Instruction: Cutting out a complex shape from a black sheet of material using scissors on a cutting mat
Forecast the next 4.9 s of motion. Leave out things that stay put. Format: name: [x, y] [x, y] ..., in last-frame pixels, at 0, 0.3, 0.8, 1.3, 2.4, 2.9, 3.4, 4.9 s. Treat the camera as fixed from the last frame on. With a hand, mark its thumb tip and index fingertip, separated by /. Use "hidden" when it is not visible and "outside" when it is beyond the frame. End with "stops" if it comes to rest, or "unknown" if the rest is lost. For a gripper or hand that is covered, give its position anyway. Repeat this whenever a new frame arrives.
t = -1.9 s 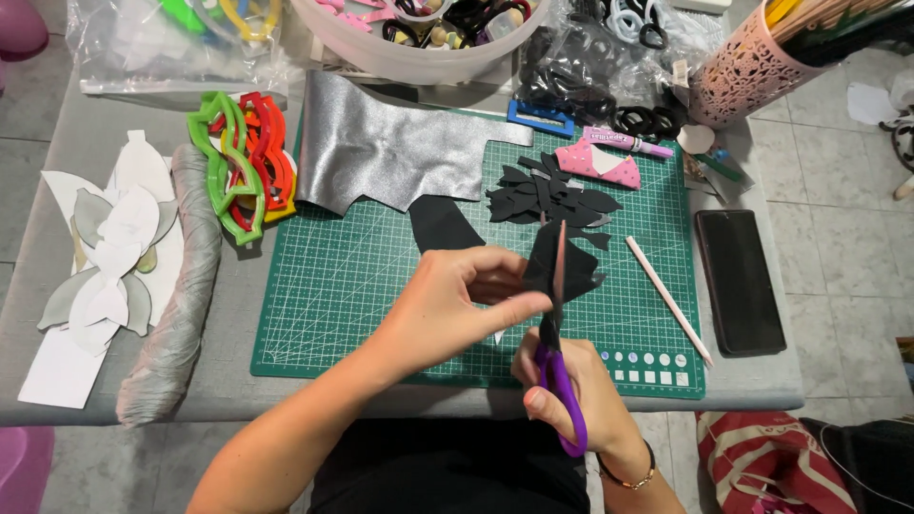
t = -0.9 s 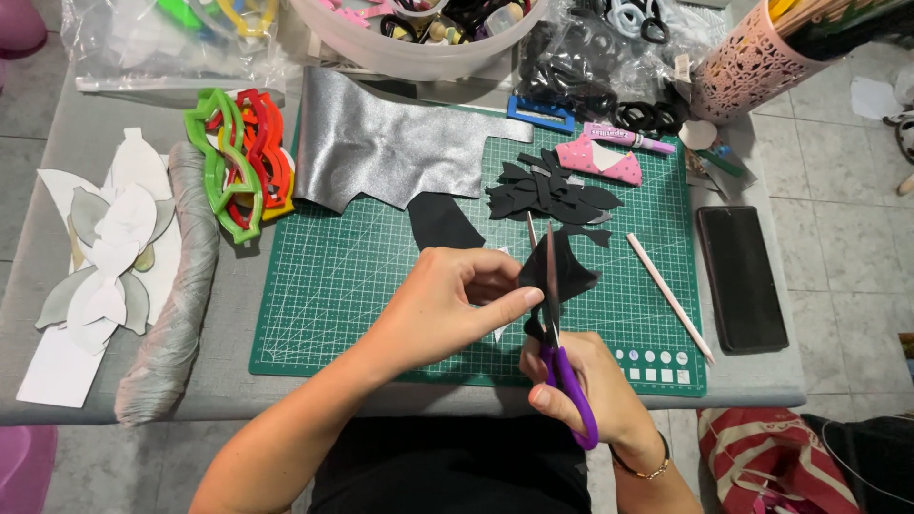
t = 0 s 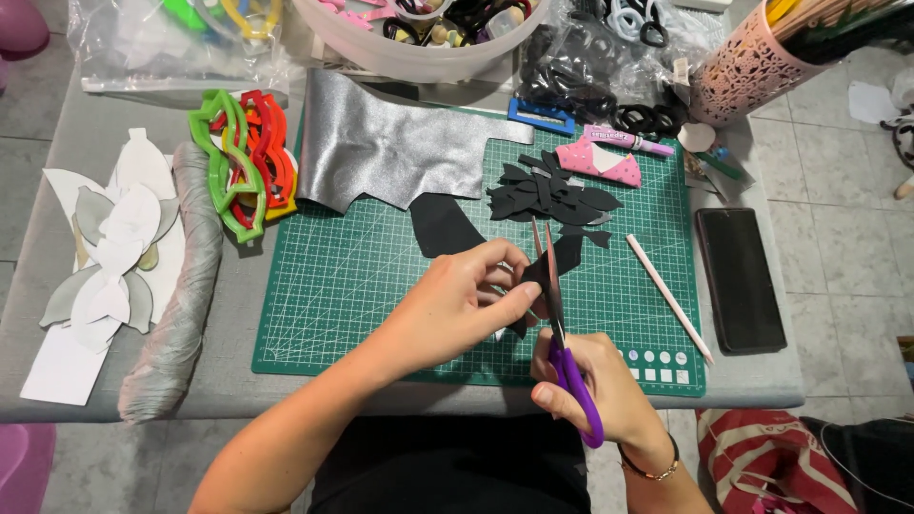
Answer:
purple-handled scissors: [557, 336] [560, 333] [571, 343] [578, 340] [587, 345] [583, 350] [575, 348] [568, 333]
black bow-shaped piece of material: [540, 278] [542, 271] [537, 289] [536, 292] [537, 297] [544, 295] [549, 308] [519, 284]
left hand: [535, 293]/[524, 289] [544, 288]/[538, 294] [541, 297]/[528, 308] [541, 301]/[541, 309] [548, 307]/[543, 318] [547, 293]/[550, 305] [547, 306]/[541, 327] [531, 284]/[523, 303]
right hand: [529, 387]/[556, 388] [532, 385]/[549, 378] [563, 407]/[564, 387] [571, 415]/[585, 388] [574, 416]/[602, 393] [579, 417]/[589, 399] [587, 423]/[573, 400] [533, 374]/[539, 383]

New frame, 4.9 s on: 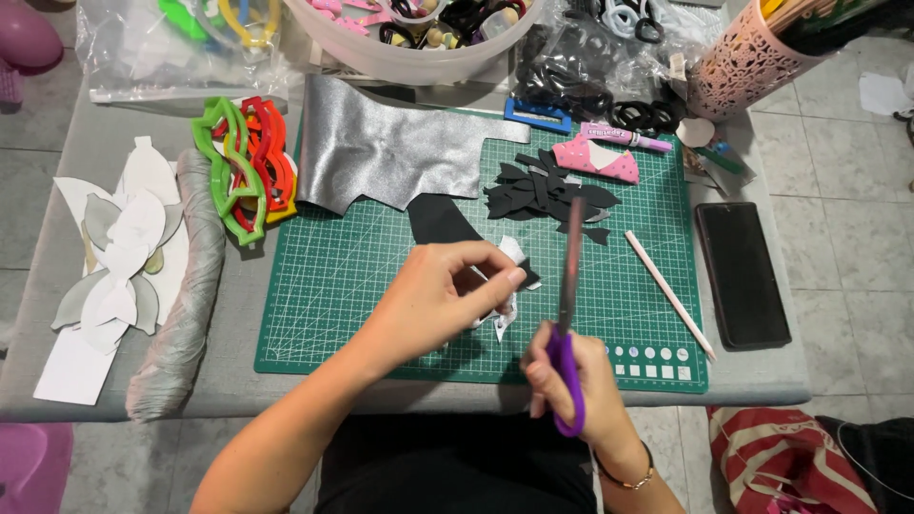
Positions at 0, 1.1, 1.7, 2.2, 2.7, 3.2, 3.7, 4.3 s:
purple-handled scissors: [563, 326] [542, 262] [668, 376] [621, 249] [610, 236] [622, 255] [521, 325] [525, 315]
black bow-shaped piece of material: [511, 277] [492, 270] [487, 231] [548, 233] [541, 238] [525, 229] [508, 206] [518, 213]
left hand: [522, 277]/[516, 296] [493, 276]/[486, 252] [506, 249]/[507, 213] [511, 244]/[501, 209] [521, 278]/[527, 265] [512, 255]/[515, 253] [516, 239]/[493, 262] [520, 247]/[495, 276]
right hand: [527, 367]/[535, 376] [516, 296]/[536, 283] [633, 436]/[652, 412] [547, 269]/[577, 272] [540, 256]/[569, 257] [552, 264]/[577, 274] [499, 372]/[496, 362] [499, 357]/[502, 351]

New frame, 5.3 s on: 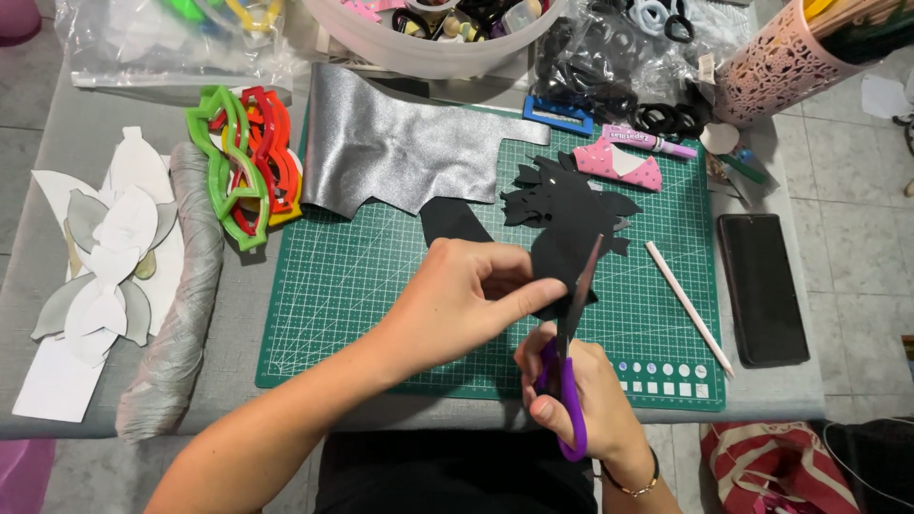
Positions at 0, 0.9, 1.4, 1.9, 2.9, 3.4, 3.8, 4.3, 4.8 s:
black bow-shaped piece of material: [568, 250] [576, 266] [570, 276] [564, 285] [577, 277] [562, 278] [563, 287] stops
left hand: [561, 288]/[508, 313] [558, 300]/[514, 321] [557, 303]/[511, 325] [559, 291]/[535, 308] [563, 295]/[546, 314] [559, 279]/[530, 296] [563, 289]/[538, 308] [563, 290]/[541, 308] [561, 285]/[541, 299]
right hand: [538, 401]/[538, 388] [547, 413]/[535, 385] [548, 412]/[561, 401] [543, 412]/[562, 404] [533, 398]/[536, 387] [524, 403]/[535, 394] [553, 416]/[534, 385] [539, 399]/[529, 373] [534, 402]/[538, 391]

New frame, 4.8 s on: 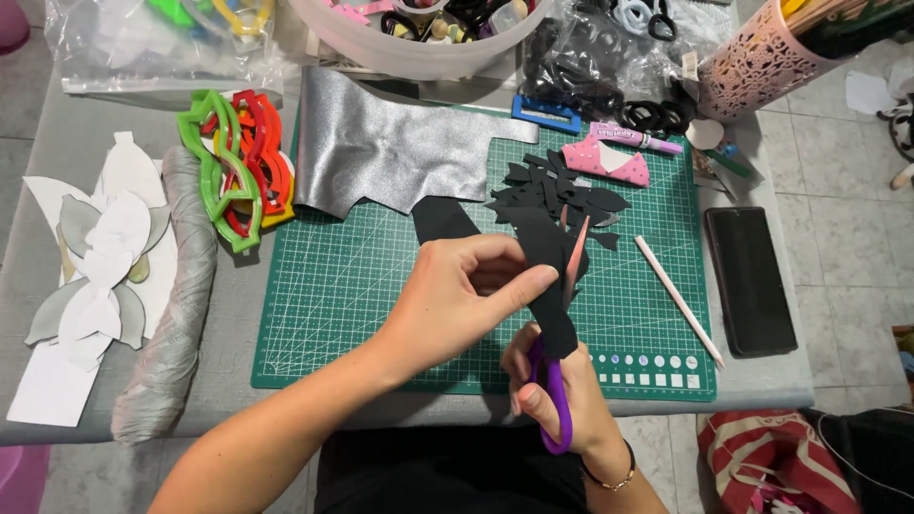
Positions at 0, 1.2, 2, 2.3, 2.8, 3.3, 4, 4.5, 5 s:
purple-handled scissors: [553, 351] [559, 348] [558, 341] [564, 338] [573, 344] [585, 346] [585, 346] [566, 344] [556, 340]
black bow-shaped piece of material: [547, 277] [542, 289] [550, 272] [547, 262] [534, 280] [530, 281] [527, 285] [545, 291] [540, 288]
left hand: [549, 276]/[530, 291] [547, 296]/[522, 315] [546, 281]/[540, 284] [553, 279]/[536, 293] [542, 296]/[518, 314] [542, 298]/[520, 314] [538, 305]/[533, 314] [559, 297]/[553, 318] [554, 294]/[538, 321]
right hand: [524, 392]/[529, 383] [536, 397]/[524, 383] [524, 386]/[540, 381] [529, 383]/[541, 379] [560, 407]/[567, 382] [569, 410]/[592, 379] [570, 412]/[600, 389] [561, 410]/[542, 381] [534, 398]/[528, 382]

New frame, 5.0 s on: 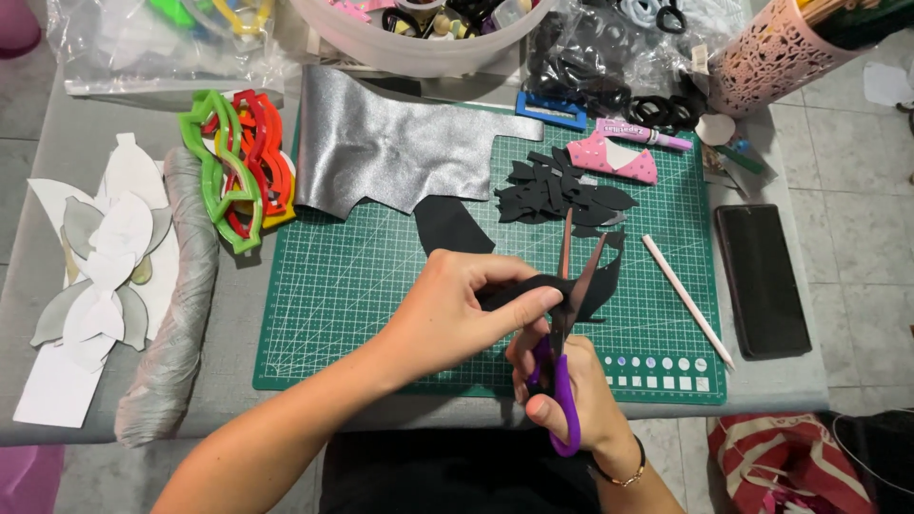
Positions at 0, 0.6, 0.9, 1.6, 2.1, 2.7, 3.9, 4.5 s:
purple-handled scissors: [558, 343] [554, 344] [593, 368] [770, 444] [676, 334] [649, 310] [563, 351] [573, 356]
black bow-shaped piece of material: [541, 290] [531, 286] [513, 271] [605, 427] [576, 321] [576, 259] [578, 255] [586, 276]
left hand: [556, 296]/[540, 324] [553, 293]/[536, 325] [527, 276]/[507, 306] [611, 445]/[606, 423] [581, 341]/[578, 325] [556, 286]/[558, 282] [562, 287]/[553, 296] [568, 303]/[558, 313]
right hand: [535, 403]/[531, 385] [517, 386]/[532, 389] [561, 412]/[564, 416] [729, 499]/[699, 463] [601, 340]/[637, 362] [580, 308]/[605, 331] [538, 405]/[538, 387] [550, 420]/[534, 384]

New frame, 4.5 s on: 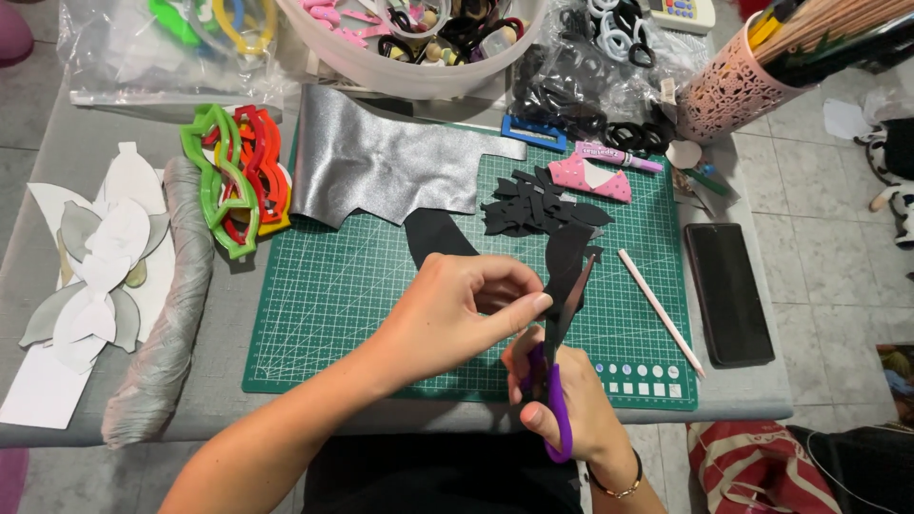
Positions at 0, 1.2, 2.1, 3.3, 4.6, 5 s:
black bow-shaped piece of material: [563, 278] [564, 289] [546, 291] [546, 292] [545, 294] [544, 305]
right hand: [529, 410]/[515, 384] [533, 413]/[539, 398] [509, 403]/[510, 388] [510, 395]/[516, 388] [510, 387]/[519, 391] [521, 393]/[514, 382]

